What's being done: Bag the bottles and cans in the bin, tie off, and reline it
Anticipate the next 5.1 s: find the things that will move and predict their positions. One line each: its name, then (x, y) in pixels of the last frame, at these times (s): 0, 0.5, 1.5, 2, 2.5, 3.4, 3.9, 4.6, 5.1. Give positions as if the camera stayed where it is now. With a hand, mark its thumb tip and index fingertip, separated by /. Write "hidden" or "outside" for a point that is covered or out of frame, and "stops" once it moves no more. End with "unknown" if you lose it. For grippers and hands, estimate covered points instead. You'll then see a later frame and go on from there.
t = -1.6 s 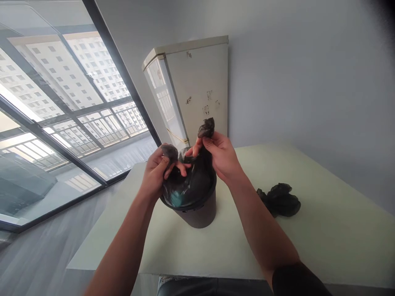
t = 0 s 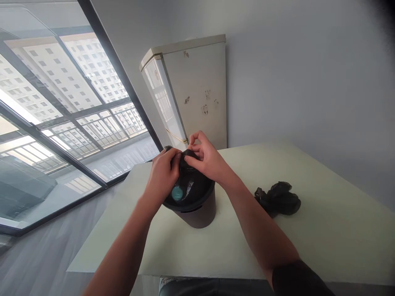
filled black trash bag: (188, 183) (185, 181) (186, 182) (187, 175) hidden hidden hidden (256, 171) (256, 171)
empty black bin liner: (280, 199) (280, 199) (280, 199) (280, 199) (280, 199) (280, 199) (280, 199) (265, 214) (263, 212)
left hand: (180, 154)/(185, 158) (182, 153)/(183, 158) (183, 160)/(187, 152) (155, 155)/(154, 147) (157, 199)/(157, 202) (158, 198)/(158, 201) (158, 198)/(158, 201) (157, 200)/(158, 201) (156, 201)/(159, 201)
right hand: (186, 159)/(190, 149) (180, 159)/(186, 162) (185, 157)/(181, 156) (186, 151)/(189, 159) unknown

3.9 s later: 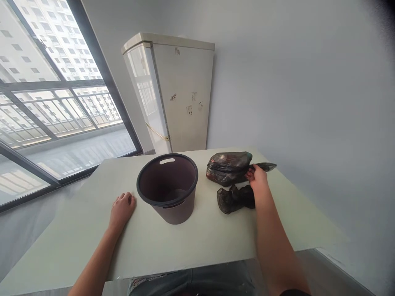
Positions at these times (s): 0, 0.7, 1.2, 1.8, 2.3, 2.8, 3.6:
empty black bin liner: (235, 198) (236, 208) (234, 205) (234, 204) (233, 210) (234, 211) (229, 220)

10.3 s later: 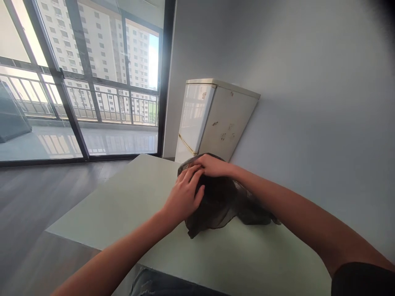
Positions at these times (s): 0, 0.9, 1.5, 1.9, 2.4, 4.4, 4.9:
filled black trash bag: (254, 210) (254, 210) (254, 210) (254, 210) (254, 210) (254, 210) (248, 186)
purple plastic waste bin: (209, 199) (207, 203) (211, 199) (210, 196) (208, 196) (314, 241) (313, 241)
empty black bin liner: (213, 197) (207, 200) (208, 197) (208, 195) (206, 194) (317, 234) (316, 237)
left hand: (202, 184)/(205, 170) (189, 208)/(191, 189) (184, 195)/(188, 185) (195, 211)/(193, 187) (182, 210)/(183, 191) (174, 203)/(178, 198) (173, 202)/(177, 199)
right hand: (197, 170)/(192, 172) (235, 180)/(232, 183) (229, 194)/(226, 191) (228, 204)/(226, 189) unknown

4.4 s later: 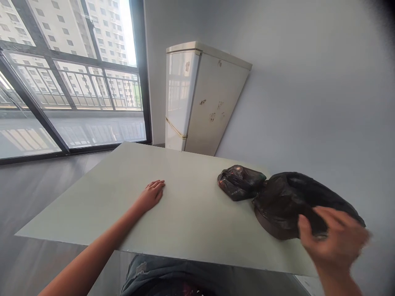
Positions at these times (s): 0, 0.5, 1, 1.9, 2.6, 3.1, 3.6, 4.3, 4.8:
filled black trash bag: (239, 182) (234, 168) (230, 167) (199, 167) (194, 171) stops
left hand: (162, 191)/(166, 185) (161, 190)/(165, 186) (161, 190)/(165, 186) (194, 178)/(192, 178) (195, 186)/(181, 181) (193, 189)/(182, 182) (193, 188)/(182, 182) (195, 186)/(181, 181) (194, 184)/(183, 181)
right hand: (288, 209)/(296, 203) (232, 181)/(228, 181) (249, 161)/(250, 161) (197, 181)/(197, 183) (197, 188)/(195, 186) (197, 190)/(196, 186) (197, 190)/(195, 186) (197, 190)/(193, 184) (196, 189)/(193, 182)

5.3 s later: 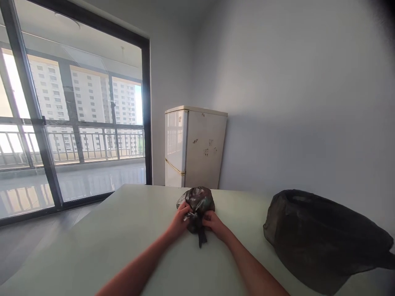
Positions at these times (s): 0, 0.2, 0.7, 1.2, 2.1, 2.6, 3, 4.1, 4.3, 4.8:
filled black trash bag: (197, 206) (198, 206) (195, 203) (194, 203) (192, 206) (195, 209) (192, 209) (198, 219) (200, 219) (188, 215)
clear bottle with teal cap: hidden hidden hidden hidden hidden hidden (184, 213) (199, 211) (196, 206) (148, 172)
left hand: (194, 216)/(192, 216) (186, 204)/(182, 209) (169, 202)/(165, 199) (176, 198)/(175, 196) (172, 200)/(173, 198) (191, 203)/(191, 201) (185, 215)/(183, 201) (197, 224)/(196, 204) (196, 217)/(193, 200) (157, 178)/(146, 169)
right hand: (198, 221)/(203, 222) (203, 213)/(209, 216) (225, 207)/(228, 208) (205, 212)/(204, 208) (197, 233)/(190, 234) (200, 213)/(195, 213) (202, 213)/(206, 202) (213, 210)/(208, 201) (210, 218)/(201, 208) (212, 213)/(206, 205)

